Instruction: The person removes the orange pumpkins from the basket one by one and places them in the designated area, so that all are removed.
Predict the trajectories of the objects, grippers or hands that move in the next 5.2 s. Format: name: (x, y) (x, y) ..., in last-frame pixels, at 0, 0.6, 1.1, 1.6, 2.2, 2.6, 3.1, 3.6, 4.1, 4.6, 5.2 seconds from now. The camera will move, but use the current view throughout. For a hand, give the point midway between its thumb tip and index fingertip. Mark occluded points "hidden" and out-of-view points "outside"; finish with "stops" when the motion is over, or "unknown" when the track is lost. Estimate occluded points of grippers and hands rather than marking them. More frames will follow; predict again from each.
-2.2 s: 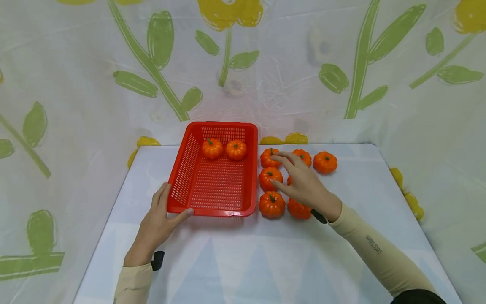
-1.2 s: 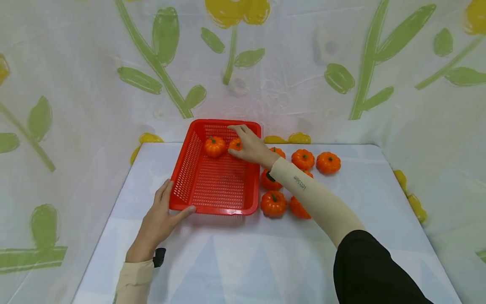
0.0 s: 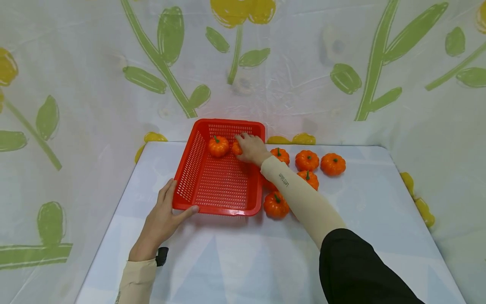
small orange pumpkin: (241, 148) (240, 151) (238, 150) (237, 148) (234, 143) (240, 138) (257, 145) (281, 168) (281, 203) (276, 228) (273, 234)
right hand: (234, 146) (233, 151) (231, 151) (230, 149) (227, 142) (234, 137) (251, 145) (274, 169) (275, 204) (268, 234) (264, 238)

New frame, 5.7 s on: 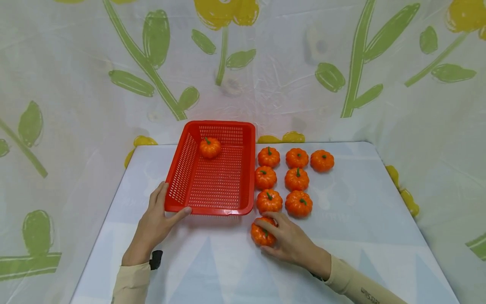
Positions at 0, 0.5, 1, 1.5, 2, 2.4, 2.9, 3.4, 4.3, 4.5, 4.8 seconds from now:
right hand: (256, 239) (257, 237) (256, 235) (254, 202) (237, 171) (215, 147) (200, 137) (209, 141) (202, 149) stops

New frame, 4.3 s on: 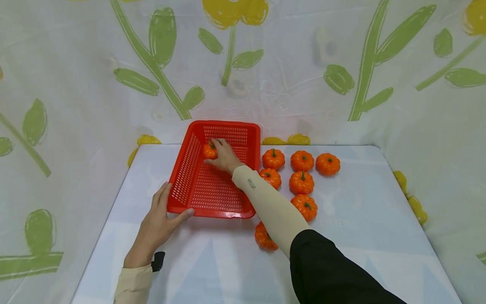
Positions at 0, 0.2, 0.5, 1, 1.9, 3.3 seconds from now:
small orange pumpkin: (212, 151) (212, 152) (212, 153) (212, 156) (218, 144) (330, 193)
right hand: (206, 149) (206, 152) (206, 153) (206, 155) (211, 143) (324, 192)

